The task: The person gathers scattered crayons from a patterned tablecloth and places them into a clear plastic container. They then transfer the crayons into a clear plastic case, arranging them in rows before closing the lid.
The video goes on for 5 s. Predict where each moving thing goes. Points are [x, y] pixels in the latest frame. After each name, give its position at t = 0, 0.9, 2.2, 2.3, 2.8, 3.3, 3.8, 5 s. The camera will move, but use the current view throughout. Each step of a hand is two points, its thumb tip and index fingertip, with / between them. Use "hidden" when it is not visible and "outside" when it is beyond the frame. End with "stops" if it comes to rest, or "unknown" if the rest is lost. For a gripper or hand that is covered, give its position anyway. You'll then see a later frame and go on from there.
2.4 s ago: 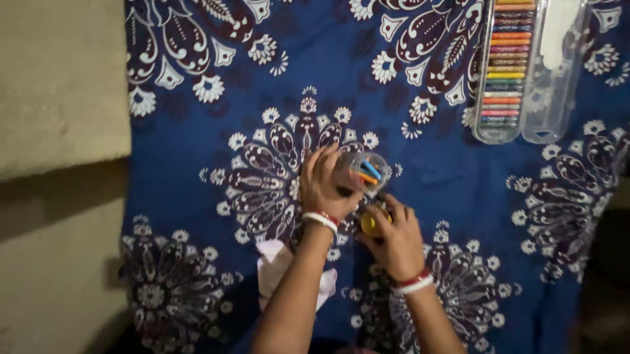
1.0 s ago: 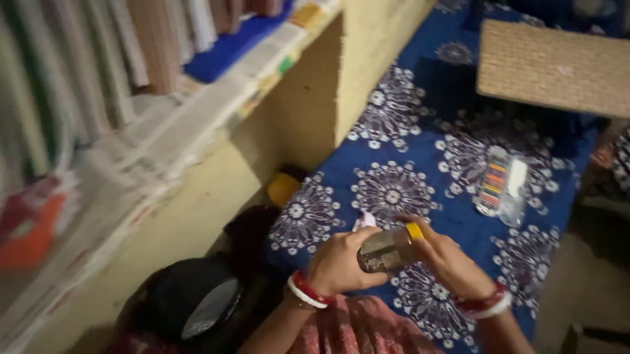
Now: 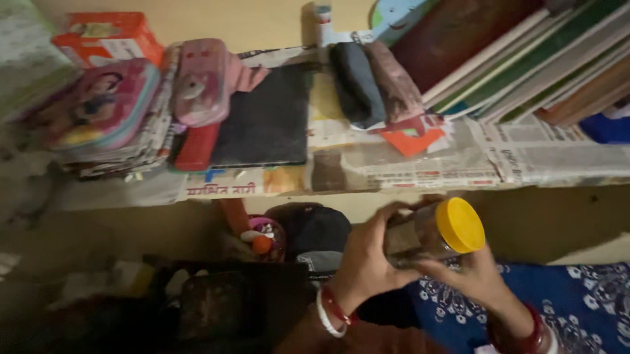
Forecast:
small clear plastic jar of crayons: [419, 235] [306, 22] hidden hidden hidden hidden hidden hidden
yellow jar lid: [461, 225] [300, 1] hidden hidden hidden hidden hidden hidden
left hand: [429, 265]/[404, 204] [369, 132]/[343, 105] outside outside unknown
right hand: [418, 261]/[428, 214] [289, 32]/[311, 13] outside outside unknown

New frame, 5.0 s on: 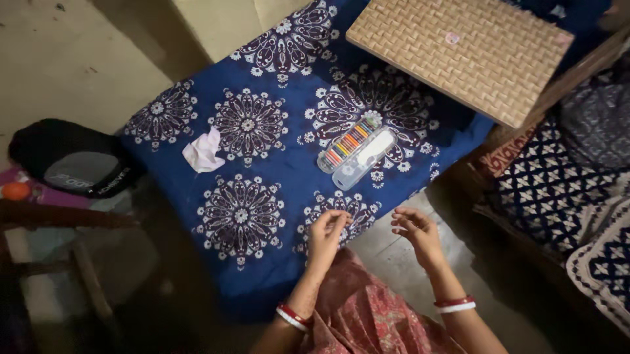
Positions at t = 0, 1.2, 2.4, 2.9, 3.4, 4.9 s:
long clear plastic crayon case: [355, 150] [357, 153] [344, 148] [299, 176] [158, 189] [47, 233]
left hand: [343, 217]/[348, 216] [339, 150]/[338, 162] [364, 170]/[360, 158] [235, 170]/[238, 162] [92, 234]/[48, 164] outside
right hand: [403, 220]/[398, 211] [373, 167]/[363, 174] [394, 189]/[388, 192] [359, 208]/[350, 205] [258, 192]/[251, 187] [178, 226]/[176, 206]

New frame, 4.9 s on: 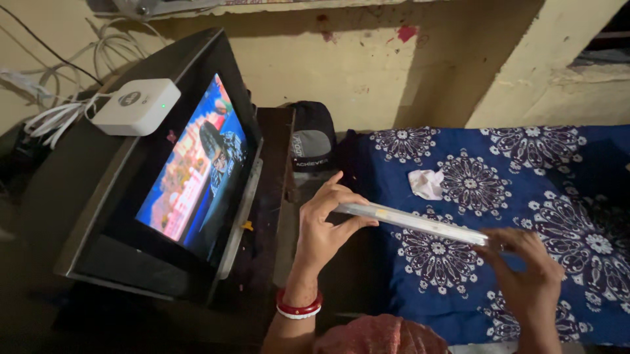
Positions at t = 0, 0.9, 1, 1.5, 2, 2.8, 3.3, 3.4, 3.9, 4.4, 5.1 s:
long clear plastic crayon case: [411, 222] [303, 195] [297, 192] [290, 172] [258, 96] outside outside outside outside outside outside
left hand: [378, 219]/[363, 200] [267, 140]/[295, 132] [267, 135]/[293, 130] [281, 119]/[299, 121] [232, 23]/[247, 23] outside outside outside outside outside [252, 45]/[265, 56]
right hand: [479, 247]/[488, 231] [324, 134]/[317, 123] [306, 111]/[297, 103] [286, 83]/[279, 73] [297, 90]/[285, 87] outside outside outside outside outside [351, 87]/[330, 104]

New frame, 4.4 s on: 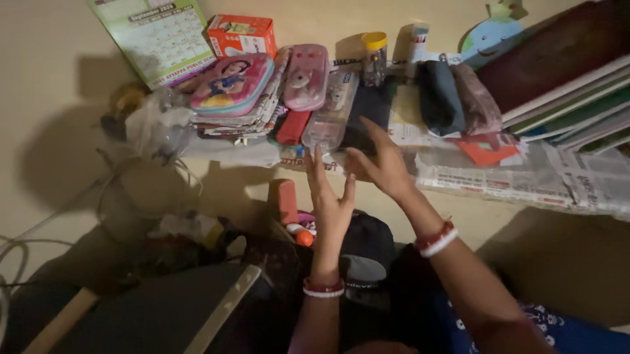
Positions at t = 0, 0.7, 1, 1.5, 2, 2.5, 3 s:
left hand: [352, 174]/[316, 146] outside outside outside outside outside unknown
right hand: [350, 152]/[364, 118] outside outside outside unknown

